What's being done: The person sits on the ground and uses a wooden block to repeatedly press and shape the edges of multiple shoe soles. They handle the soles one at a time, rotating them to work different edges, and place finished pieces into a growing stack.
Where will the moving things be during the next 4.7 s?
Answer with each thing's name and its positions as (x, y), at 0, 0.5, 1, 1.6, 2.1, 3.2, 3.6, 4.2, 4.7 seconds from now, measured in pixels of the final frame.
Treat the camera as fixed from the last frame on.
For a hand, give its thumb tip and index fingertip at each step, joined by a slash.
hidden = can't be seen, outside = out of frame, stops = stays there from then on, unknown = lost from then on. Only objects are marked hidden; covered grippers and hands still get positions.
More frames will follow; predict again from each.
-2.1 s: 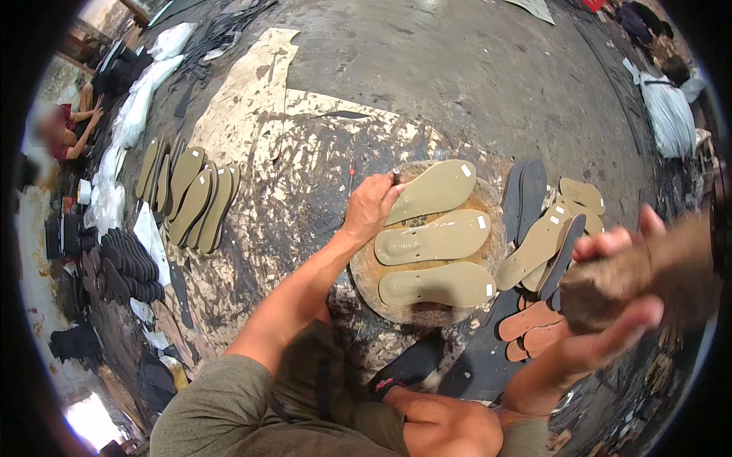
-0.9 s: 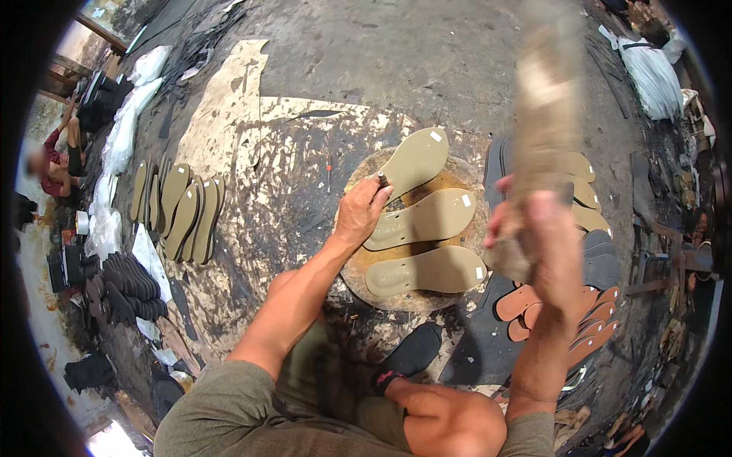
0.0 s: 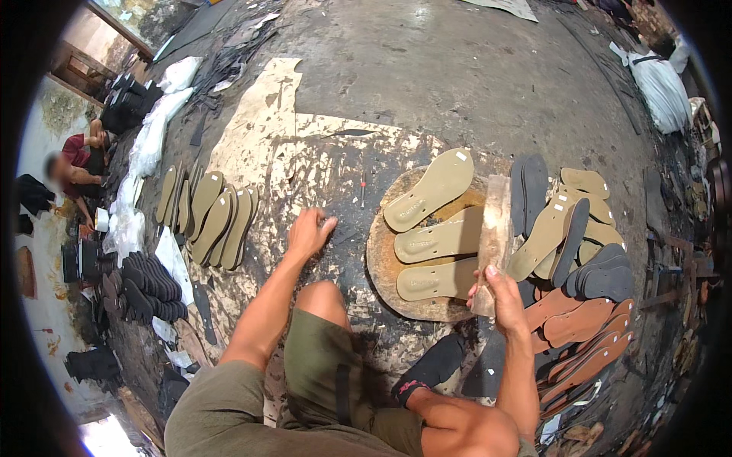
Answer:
wooden block mallet: (493, 242) (516, 296) (515, 294) (516, 302) (642, 337) (517, 292) (539, 263) (505, 247) (517, 253)
metal hole punch with red band: (363, 190) (380, 202) (461, 248) (478, 256) (485, 266) (467, 198) (468, 202) (482, 214) (441, 190)
left hand: (336, 222)/(321, 222) (384, 204)/(387, 198) (462, 248)/(465, 248) (484, 261)/(478, 255) (485, 276)/(484, 267) (471, 195)/(467, 201) (473, 202)/(467, 207) (477, 224)/(474, 216) (443, 196)/(441, 187)
right hand: (490, 269)/(476, 276) (509, 308)/(502, 301) (509, 309)/(501, 302) (509, 321)/(500, 314) (571, 345)/(575, 316) (512, 311)/(495, 314) (536, 289)/(516, 290) (498, 277)/(486, 288) (514, 273)/(495, 278)

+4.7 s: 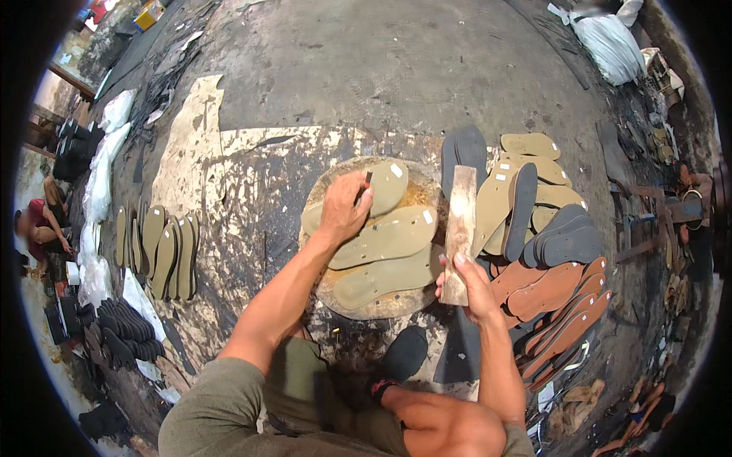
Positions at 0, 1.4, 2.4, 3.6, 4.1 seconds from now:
wooden block mallet: (460, 234) (545, 123) (503, 243) (488, 316) (509, 287)
metal hole punch with red band: (366, 183) (378, 168) (458, 273) hidden hidden
olive sandal sole: hidden hidden (165, 261) (165, 261) (169, 245)
left hand: (369, 189)/(366, 180) (386, 176)/(382, 173) (344, 230)/(346, 194) (261, 210)/(248, 191) (183, 263)/(166, 250)
right hand: (459, 256)/(442, 263) (540, 170)/(510, 156) (474, 275)/(478, 256) (469, 328)/(470, 319) (489, 313)/(490, 312)

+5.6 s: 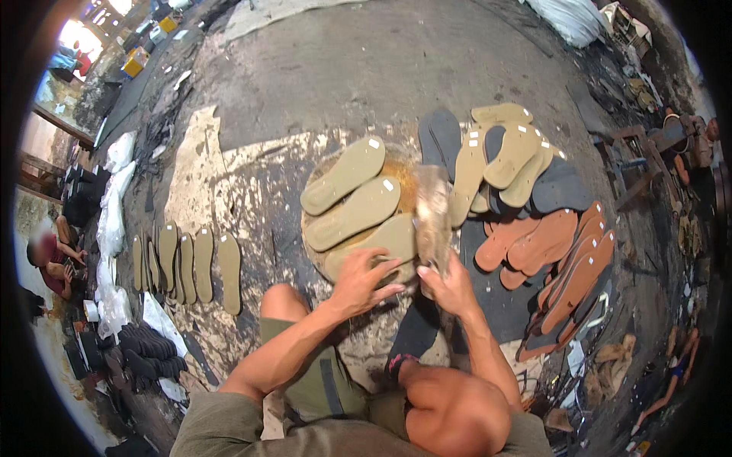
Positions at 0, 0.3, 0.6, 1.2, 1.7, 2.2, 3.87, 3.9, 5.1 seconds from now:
wooden block mallet: (432, 226) (442, 231) (433, 234) (435, 250) (424, 251) (432, 254) (465, 60) (491, 60) (477, 92)
metal hole punch with red band: hidden (383, 245) (381, 238) (395, 218) (395, 232) (369, 180) (355, 147) (358, 149) (321, 176)
left hand: (397, 286)/(394, 261) (392, 249)/(397, 246) (391, 237)/(394, 232) (400, 222)/(399, 218) (406, 238)/(408, 225) (370, 178)/(372, 183) (363, 150)/(361, 149) (364, 152)/(361, 151) (326, 183)/(324, 183)
right hand: (424, 270)/(435, 247) (428, 258)/(425, 247) (422, 262)/(423, 255) (436, 266)/(428, 271) (431, 283)/(443, 269) (440, 273)/(432, 285) (464, 87)/(445, 106) (454, 90)/(438, 105) (419, 136)/(411, 106)

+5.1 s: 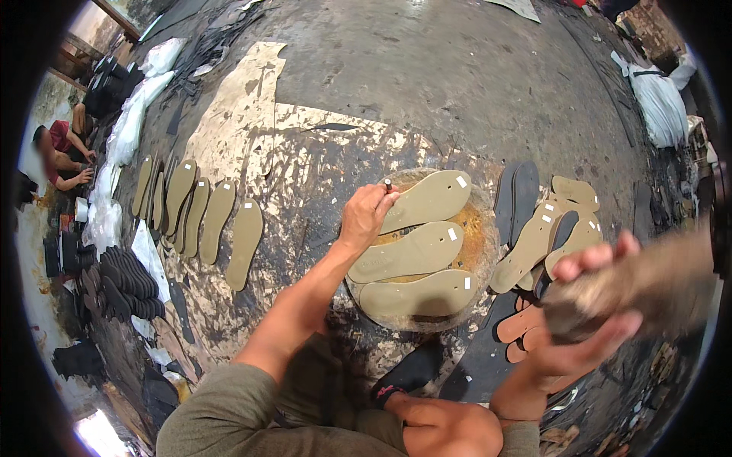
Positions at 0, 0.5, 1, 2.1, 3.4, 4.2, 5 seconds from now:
wooden block mallet: (635, 283) (433, 235) (573, 198) (576, 230) (540, 421) (484, 310) (430, 317)
metal hole punch with red band: (388, 186) (369, 175) (393, 205) (376, 226) (394, 257) (387, 268) (387, 287)
left hand: (392, 197)/(388, 195) (370, 176)/(377, 182) (400, 214)/(395, 211) (384, 236)/(379, 234) (389, 268)/(389, 260) (392, 275)/(390, 272) (392, 290)/(390, 286)
right hand: (568, 286)/(563, 222) (439, 258)/(430, 273) (568, 254)/(519, 238) (571, 301)/(523, 285) (471, 378)/(479, 339) (483, 349)/(459, 352) (428, 343)/(418, 347)

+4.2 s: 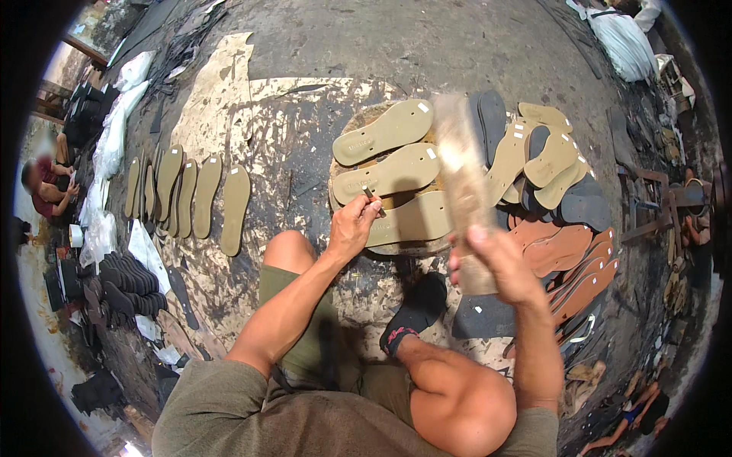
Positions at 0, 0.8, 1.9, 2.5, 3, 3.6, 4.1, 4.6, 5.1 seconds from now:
wooden block mallet: (465, 192) (424, 245) (431, 228) (475, 202) (483, 197) (491, 191) (510, 180) (480, 182) hidden
metal hole punch with red band: (372, 199) (375, 216) hidden hidden hidden hidden hidden hidden hidden
olive sandal sole: (384, 131) (384, 131) (384, 131) (397, 155) (541, 145) hidden hidden hidden hidden
olive sandal sole: (387, 175) (387, 175) (387, 175) (393, 130) hidden hidden hidden hidden hidden
olive sandal sole: (406, 221) (406, 221) (406, 221) (422, 168) hidden hidden hidden hidden hidden
olive sandal sole: (168, 179) (168, 179) (168, 179) (168, 179) (168, 179) (168, 179) (168, 179) (222, 208) (230, 208)
olive sandal sole: hidden hidden hidden hidden hidden (150, 192) (161, 199) (208, 222) (209, 223)
left hand: (378, 204)/(376, 204) (379, 217)/(378, 216) (413, 289)/(409, 277) (366, 192)/(376, 155) (518, 187)/(510, 131) (197, 189)/(175, 186) (157, 177)/(145, 188) (218, 192)/(206, 193) (171, 217)/(156, 211)
right hand: (475, 229)/(455, 248) (427, 271)/(419, 281) (415, 281)/(426, 261) (449, 230)/(450, 224) (438, 212)/(427, 217) (475, 213)/(464, 218) (489, 232)/(487, 235) (467, 214)/(468, 211) (450, 206)/(460, 204)

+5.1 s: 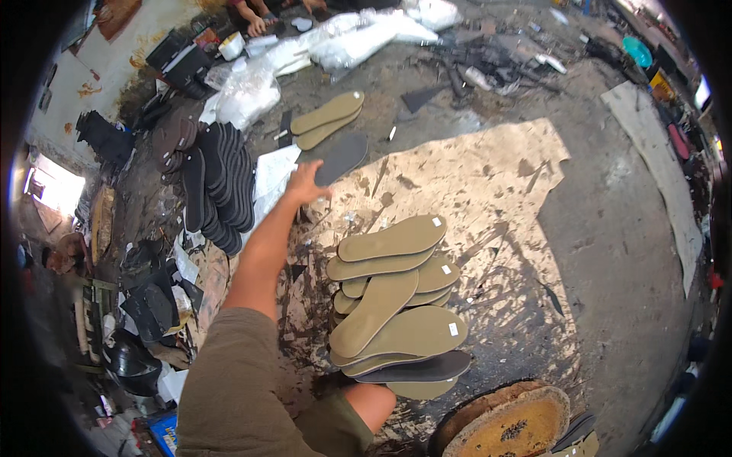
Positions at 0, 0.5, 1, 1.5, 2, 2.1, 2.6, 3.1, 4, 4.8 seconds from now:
metal hole punch with red band: hidden hidden hidden hidden hidden hidden outside (506, 454) outside (537, 423)
olive sandal sole: (327, 112) (327, 105) (372, 144) (562, 423) (520, 447) outside outside stops
olive sandal sole: (328, 128) (337, 111) (376, 152) (549, 433) (524, 447) stops
olive sandal sole: (339, 160) (338, 122) (381, 158) (490, 313) (550, 421) stops
left hand: (329, 188)/(322, 162) (336, 138)/(314, 105) (377, 179)/(360, 132) (520, 423)/(556, 410) (481, 441)/(508, 437) (465, 453)/(491, 448) outside outside/(503, 454) outside (536, 430)/(534, 424)
right hand: (496, 455)/(498, 451) (496, 449)/(498, 450) outside outside outside outside outside outside outside outside

